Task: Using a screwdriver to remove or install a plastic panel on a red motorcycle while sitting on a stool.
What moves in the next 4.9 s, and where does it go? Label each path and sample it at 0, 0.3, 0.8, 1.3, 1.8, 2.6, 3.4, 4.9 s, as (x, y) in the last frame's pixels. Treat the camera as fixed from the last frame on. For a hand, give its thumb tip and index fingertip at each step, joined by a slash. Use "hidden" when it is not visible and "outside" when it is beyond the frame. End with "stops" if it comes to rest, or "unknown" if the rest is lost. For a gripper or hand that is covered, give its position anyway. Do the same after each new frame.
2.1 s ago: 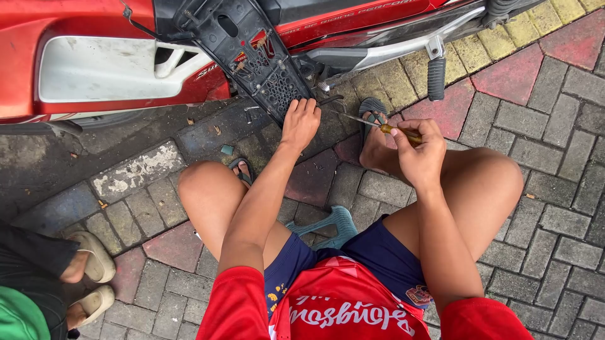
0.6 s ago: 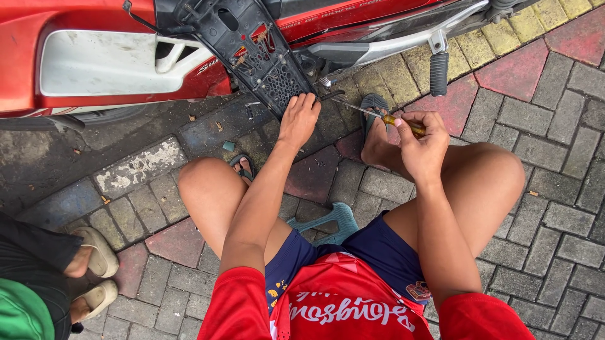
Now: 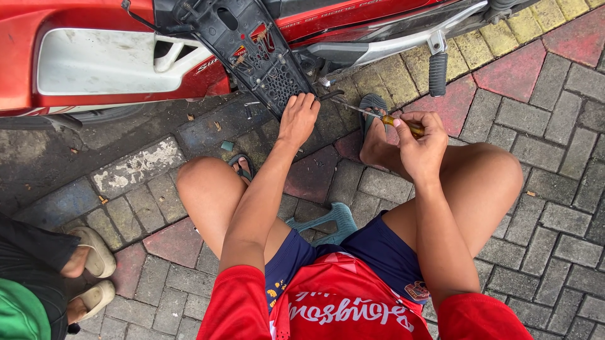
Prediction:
yellow-handled screwdriver: (383, 118) (384, 117) (383, 118) (383, 117) (383, 118) (396, 129) (330, 153) (334, 161)
black perforated plastic panel: (252, 50) (253, 50) (253, 49) (252, 49) (253, 49) (269, 69) stops
small metal screw: hidden hidden hidden hidden hidden (292, 105) (301, 157) hidden
left hand: (312, 106)/(313, 107) (312, 106)/(314, 107) (312, 105)/(315, 107) (313, 104)/(314, 104) (315, 102)/(317, 100) (294, 106)/(291, 101) (299, 159)/(296, 151) (308, 180)/(311, 175)
right hand: (397, 120)/(404, 116) (396, 121)/(403, 117) (395, 121)/(402, 117) (395, 121)/(402, 117) (396, 122)/(402, 117) (422, 109)/(427, 106) (313, 158)/(312, 155) (330, 167)/(335, 168)

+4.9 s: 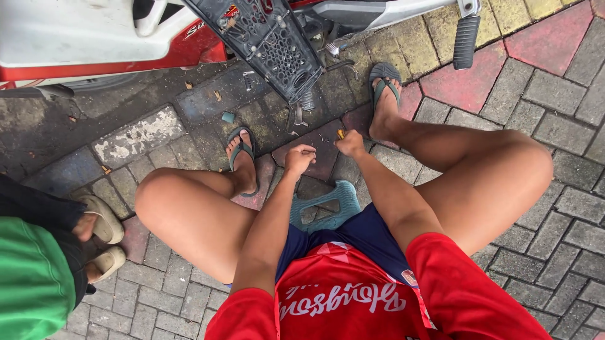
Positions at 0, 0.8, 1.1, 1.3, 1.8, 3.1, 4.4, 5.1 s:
yellow-handled screwdriver: (341, 135) (337, 139) (329, 144) (330, 143) (349, 139) (319, 117) (332, 128) (373, 133)
left hand: (312, 156)/(315, 150) (315, 160)/(313, 154) (318, 157)/(314, 151) (318, 157)/(314, 152) (308, 157)/(305, 155) (292, 164)/(291, 161) (300, 166)/(297, 165) (298, 155)/(296, 151)
right hand: (336, 142)/(342, 143) (325, 145)/(331, 146) (318, 153)/(321, 152) (318, 153)/(323, 152) (338, 145)/(347, 143) (320, 120)/(320, 119) (331, 131)/(335, 131) (362, 115)/(365, 113)

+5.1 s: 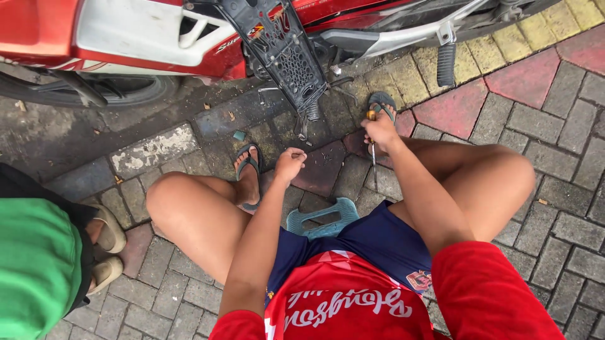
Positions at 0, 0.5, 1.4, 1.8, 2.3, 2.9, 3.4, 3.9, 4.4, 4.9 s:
yellow-handled screwdriver: (372, 140) (409, 109) (357, 79) (343, 86) (328, 87) (336, 80) (341, 78) (345, 78) (353, 78) (358, 78)
black perforated plastic panel: (276, 40) (276, 40) (269, 38) (269, 36) (268, 36) (262, 30) stops
left hand: (305, 156)/(303, 154) (254, 129)/(262, 141) (273, 77)/(262, 66) (266, 66)/(260, 60) (272, 65)/(264, 63) (262, 62)/(253, 51) (270, 62)/(273, 62) (273, 65)/(273, 68) stops
right hand: (363, 123)/(366, 122) (397, 108)/(397, 104) (382, 92)/(373, 82) (371, 98)/(360, 88) (353, 102)/(344, 88) (361, 96)/(352, 84) (365, 90)/(356, 80) (367, 90)/(358, 80) (375, 90)/(366, 80) (379, 91)/(371, 79)

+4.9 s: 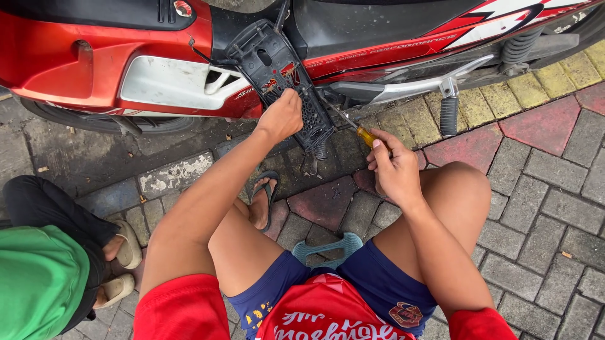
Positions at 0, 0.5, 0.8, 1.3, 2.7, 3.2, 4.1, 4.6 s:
yellow-handled screwdriver: (360, 130) (358, 131) (356, 132) (352, 132) (355, 133) (350, 130) (322, 131) (323, 130)
left hand: (286, 112)/(283, 113) (287, 112)/(284, 106) (284, 106)/(283, 105) (282, 104)/(281, 105) (286, 111)/(283, 108) (260, 117)/(260, 121) (279, 106)/(279, 100) (279, 107)/(280, 100)
right hand: (379, 143)/(372, 131) (377, 144)/(370, 132) (375, 144)/(368, 133) (372, 144)/(365, 133) (375, 144)/(368, 133) (371, 144)/(366, 129) (344, 143)/(340, 133) (344, 141)/(340, 132)

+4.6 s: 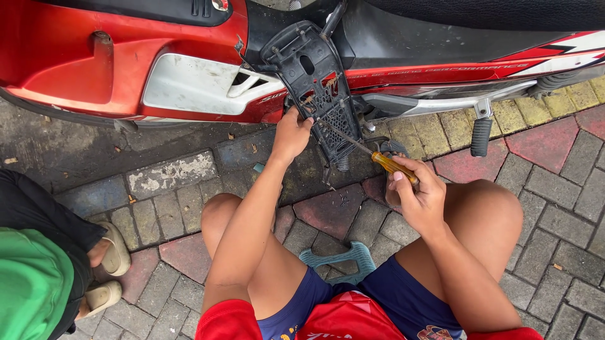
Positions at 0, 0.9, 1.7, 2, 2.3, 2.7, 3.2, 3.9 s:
right hand: (399, 170)/(396, 160) (401, 168)/(399, 154) (387, 172)/(390, 159) (393, 167)/(389, 157) (404, 144)/(391, 141) (391, 140)/(372, 158) (386, 141)/(376, 165) (382, 146)/(396, 163)

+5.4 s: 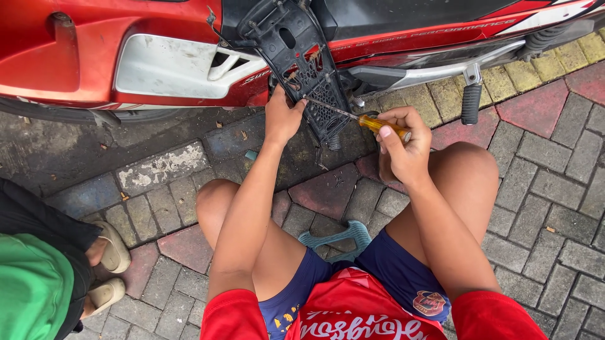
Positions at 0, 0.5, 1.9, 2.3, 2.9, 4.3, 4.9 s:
left hand: (304, 100)/(294, 86) (304, 112)/(300, 109) (296, 108)/(296, 102) stops
right hand: (384, 124)/(382, 116) (393, 127)/(382, 116) (386, 138)/(386, 124) (385, 137)/(395, 121) (399, 127)/(417, 100) (407, 126)/(412, 116) (409, 124)/(414, 114)

